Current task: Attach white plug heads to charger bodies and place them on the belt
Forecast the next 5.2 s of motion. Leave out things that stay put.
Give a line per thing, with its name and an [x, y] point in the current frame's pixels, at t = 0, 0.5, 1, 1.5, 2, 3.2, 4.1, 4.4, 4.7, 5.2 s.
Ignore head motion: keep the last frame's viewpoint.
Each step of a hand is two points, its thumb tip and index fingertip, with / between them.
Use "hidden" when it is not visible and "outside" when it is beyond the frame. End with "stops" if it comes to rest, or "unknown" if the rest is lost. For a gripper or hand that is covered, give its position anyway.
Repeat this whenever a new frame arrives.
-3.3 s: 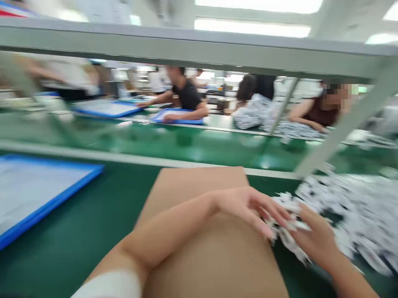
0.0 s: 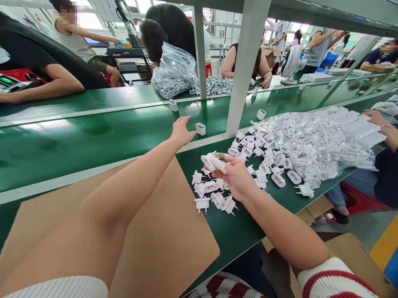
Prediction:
white charger body: [200, 128] [193, 133] [171, 206] [170, 209] [163, 212] [165, 213] [143, 224] [140, 225] [144, 222] [145, 228]
white two-pin plug head: [208, 161] [212, 160] [182, 199] [171, 205] [165, 209] [158, 213] [149, 219] [147, 220] [150, 218] [149, 224]
left hand: [196, 134]/[192, 118] [201, 140]/[196, 132] [185, 213]/[180, 190] [180, 218]/[179, 208] [178, 214]/[178, 213] [177, 212]/[176, 214] [151, 202]/[158, 229] [145, 199]/[156, 229] [152, 211]/[162, 224] [152, 206]/[158, 232]
right hand: [211, 164]/[211, 156] [214, 163]/[213, 153] [194, 198]/[182, 193] [178, 202]/[170, 198] [174, 204]/[164, 202] [170, 207]/[154, 207] [162, 222]/[149, 221] [160, 223]/[147, 221] [161, 220]/[148, 217] [162, 230]/[148, 226]

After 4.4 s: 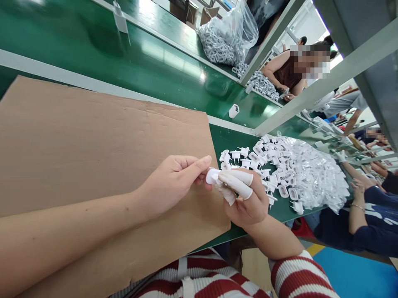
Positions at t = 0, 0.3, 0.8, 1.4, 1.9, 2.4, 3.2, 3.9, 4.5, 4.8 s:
white charger body: [210, 177] [215, 177] [212, 182] [205, 173] [197, 174] [196, 174] [206, 124] [177, 90] stops
white two-pin plug head: [215, 175] [219, 175] [216, 180] [212, 170] [203, 172] [203, 172] [208, 117] [178, 80] stops
white charger body: [234, 111] [234, 111] [234, 111] [234, 111] [234, 111] [234, 111] [234, 111] [148, 72] [219, 171] [212, 170]
white two-pin plug head: hidden hidden hidden hidden hidden hidden [248, 150] [233, 153] [222, 162] [219, 162]
left hand: [217, 156]/[213, 187] [223, 170]/[218, 185] [220, 165]/[208, 190] [206, 182]/[210, 162] [208, 180]/[205, 178] [208, 180]/[203, 179] [212, 134]/[205, 127] [158, 77]/[140, 68] [211, 179]/[208, 161] [212, 179]/[208, 170]
right hand: [223, 184]/[222, 177] [228, 182]/[225, 174] [225, 190]/[223, 182] [222, 171]/[218, 164] [214, 172]/[208, 167] [216, 171]/[208, 167] [246, 152]/[241, 141] [231, 160]/[234, 152] [222, 170]/[224, 162] [220, 168]/[221, 155]

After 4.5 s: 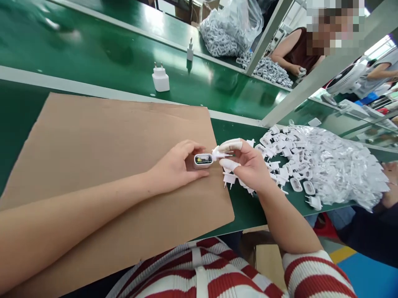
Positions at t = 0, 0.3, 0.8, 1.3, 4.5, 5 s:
white charger body: [203, 160] [203, 162] [190, 163] [190, 164] hidden hidden
white two-pin plug head: [218, 154] [216, 154] [199, 160] [196, 160] hidden hidden
left hand: [210, 172]/[209, 155] [211, 172]/[209, 163] [210, 169]/[207, 168] [209, 169]/[207, 168] unknown
right hand: [219, 162]/[221, 154] [218, 161]/[216, 147] [207, 162]/[201, 156] [207, 161]/[202, 155] [228, 153]/[223, 142] [229, 155]/[222, 144]

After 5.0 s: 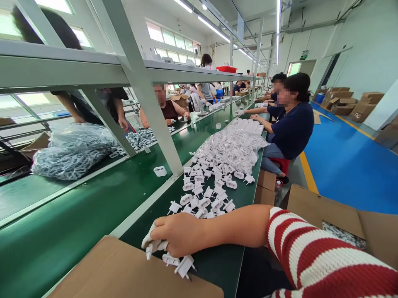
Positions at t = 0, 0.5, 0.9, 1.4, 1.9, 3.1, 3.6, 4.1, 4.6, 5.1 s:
white charger body: [160, 171] [160, 171] [160, 171] [160, 171] [160, 171] [153, 290] [161, 287] [164, 282] [164, 284] [155, 288]
white two-pin plug head: [153, 243] [165, 243] [162, 248] [160, 249] [157, 252] [144, 273] outside outside outside outside
right hand: [167, 245]/[151, 249] [176, 240]/[156, 250] [180, 239]/[165, 251] [179, 241]/[166, 251] [178, 244]/[158, 254] [152, 271]/[154, 270] outside [148, 295]/outside [148, 296]/outside outside/[125, 293]

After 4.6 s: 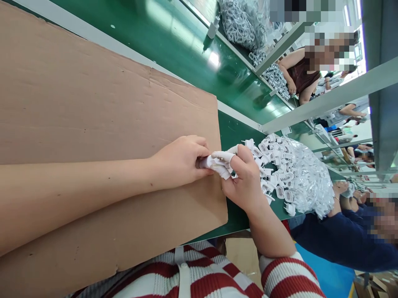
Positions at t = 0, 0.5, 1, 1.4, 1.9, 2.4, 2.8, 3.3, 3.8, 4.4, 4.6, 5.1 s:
white charger body: [205, 162] [207, 160] [229, 158] [227, 165] [228, 164] [230, 166] [226, 166] [223, 167] [223, 175] [228, 180] [228, 168] [205, 113]
white two-pin plug head: [213, 161] [216, 160] [237, 158] [233, 165] [236, 165] [238, 165] [233, 166] [230, 169] [233, 175] [244, 185] [241, 171] [218, 105]
left hand: [215, 169]/[207, 170] [216, 167]/[213, 163] [215, 165]/[231, 148] [215, 151]/[223, 158] [231, 176]/[229, 164] [219, 161]/[230, 164] [226, 169]/[228, 166] [231, 175]/[227, 167] [227, 184]/[220, 190] [221, 181]/[237, 190] [224, 182]/[243, 158] [214, 120]/[204, 111]
right hand: [219, 163]/[213, 156] [212, 162]/[216, 143] [228, 164]/[228, 148] [224, 170]/[226, 157] [226, 176]/[231, 160] [227, 174]/[233, 159] [227, 175]/[232, 162] [226, 177]/[228, 162] [225, 181]/[225, 167] [233, 184]/[235, 166] [228, 175]/[229, 158] [254, 152]/[249, 136]

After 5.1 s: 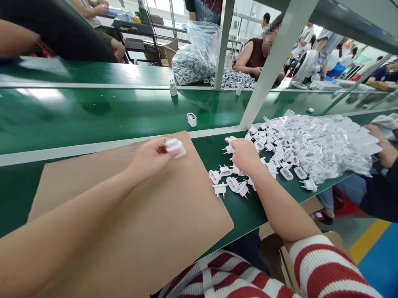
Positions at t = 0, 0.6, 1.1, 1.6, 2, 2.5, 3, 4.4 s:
white charger body: [176, 149] [147, 122] [132, 124] [132, 124] [132, 124] [132, 124] [132, 124] hidden
white two-pin plug head: [172, 143] [145, 128] [127, 117] [127, 117] [127, 117] hidden hidden hidden
white charger body: [192, 119] [192, 119] [198, 158] [181, 179] [178, 180] [177, 182] [177, 185] [171, 155]
white two-pin plug head: [230, 147] [226, 143] [214, 152] [194, 174] [193, 177] [194, 177] [196, 176] [172, 149]
left hand: [182, 151]/[177, 147] [185, 120]/[166, 106] [201, 163]/[201, 149] [201, 182]/[199, 181] [199, 181]/[203, 179] [199, 181]/[201, 182] [200, 182]/[200, 182] [183, 161]/[178, 153]
right hand: [238, 152]/[228, 141] [223, 144]/[226, 139] [212, 154]/[213, 147] [203, 173]/[193, 171] [201, 175]/[192, 172] [202, 172]/[197, 176] [206, 170]/[197, 173] [223, 164]/[216, 162]

